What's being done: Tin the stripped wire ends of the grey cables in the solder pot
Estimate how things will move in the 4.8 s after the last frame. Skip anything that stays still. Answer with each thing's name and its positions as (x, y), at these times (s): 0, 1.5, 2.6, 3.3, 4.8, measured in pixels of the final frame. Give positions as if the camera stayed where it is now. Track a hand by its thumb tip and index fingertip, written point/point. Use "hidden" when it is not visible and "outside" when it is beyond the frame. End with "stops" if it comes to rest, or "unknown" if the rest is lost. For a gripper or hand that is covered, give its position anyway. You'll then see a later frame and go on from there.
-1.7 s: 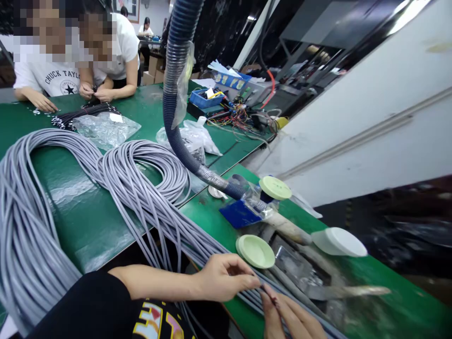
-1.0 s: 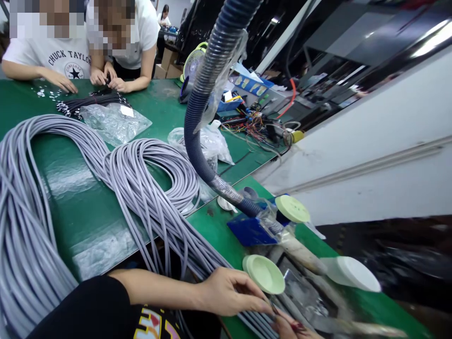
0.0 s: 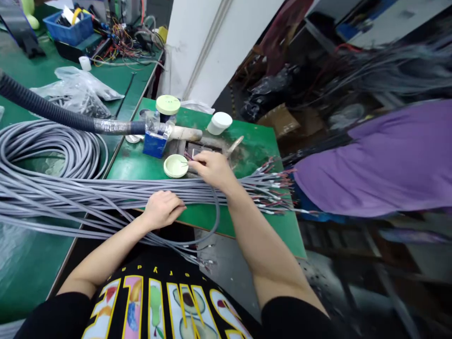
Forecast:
grey cable with stripped wire ends: (217, 215) (230, 202) (229, 206) (215, 207) (232, 202)
left hand: (186, 206)/(182, 207) (186, 205)/(184, 206) (186, 205)/(183, 207) (187, 207)/(183, 207) (181, 243)/(193, 225)
right hand: (189, 162)/(191, 169) (210, 155)/(212, 157) (206, 157)/(217, 166) (177, 164)/(180, 165) (210, 156)/(217, 165)

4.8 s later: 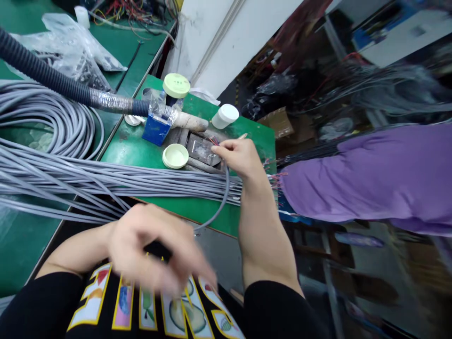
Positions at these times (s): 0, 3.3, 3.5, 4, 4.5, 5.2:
grey cable with stripped wire ends: (225, 196) (192, 216) (178, 236) (190, 223) (191, 227) (192, 229)
left hand: (179, 238)/(188, 217) (197, 222)/(194, 219) (197, 221)/(190, 224) (200, 214)/(196, 215) stops
right hand: (211, 148)/(217, 158) (196, 196)/(198, 196) (256, 190)/(256, 192) (199, 196)/(188, 194) (213, 193)/(210, 198) (197, 196)/(195, 202)

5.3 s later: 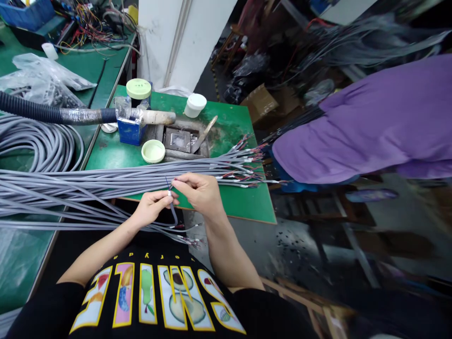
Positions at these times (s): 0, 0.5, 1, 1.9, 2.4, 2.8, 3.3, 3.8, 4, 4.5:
grey cable with stripped wire ends: (174, 214) (174, 211) (188, 206) (194, 177) (191, 177) (221, 159) (215, 159) (217, 158) (217, 183) (169, 205)
left hand: (175, 197)/(178, 201) (167, 189)/(171, 190) (167, 183)/(174, 176) (159, 196)/(153, 202) (159, 195)/(153, 201) (158, 194)/(153, 199) (158, 193)/(153, 198) (158, 192)/(153, 197) (163, 187)/(164, 193) (166, 194)/(171, 208)
right hand: (173, 182)/(173, 189) (183, 182)/(177, 177) (179, 192)/(168, 187) (151, 144)/(151, 143) (150, 145)/(152, 145) (189, 123)/(187, 122) (194, 126)/(192, 125) (194, 127)/(192, 127) (193, 156)/(185, 149) (170, 210)/(170, 207)

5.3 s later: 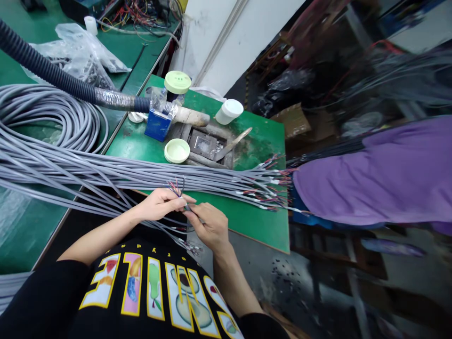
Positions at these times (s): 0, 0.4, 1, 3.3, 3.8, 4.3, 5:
grey cable with stripped wire ends: (190, 209) (187, 208) (189, 212) hidden hidden (183, 213) (184, 200)
left hand: (190, 201)/(180, 215) (186, 191)/(177, 208) (191, 197)/(182, 211) (183, 227)/(172, 216) unknown

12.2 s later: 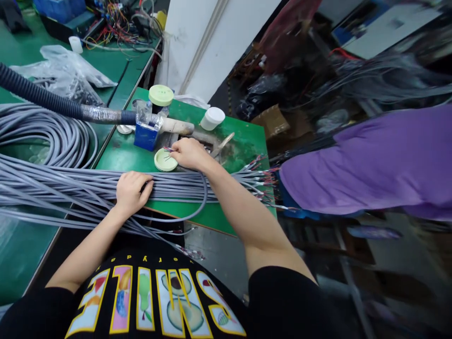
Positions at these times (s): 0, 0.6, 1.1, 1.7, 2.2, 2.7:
grey cable with stripped wire ends: (205, 196) (205, 195) (218, 189) (218, 188) (216, 185) (219, 191)
right hand: (172, 154)/(173, 158) (173, 154)/(175, 156) (202, 150)/(203, 155) (202, 151)/(203, 156) (201, 152)/(203, 156) (200, 150)/(208, 158)

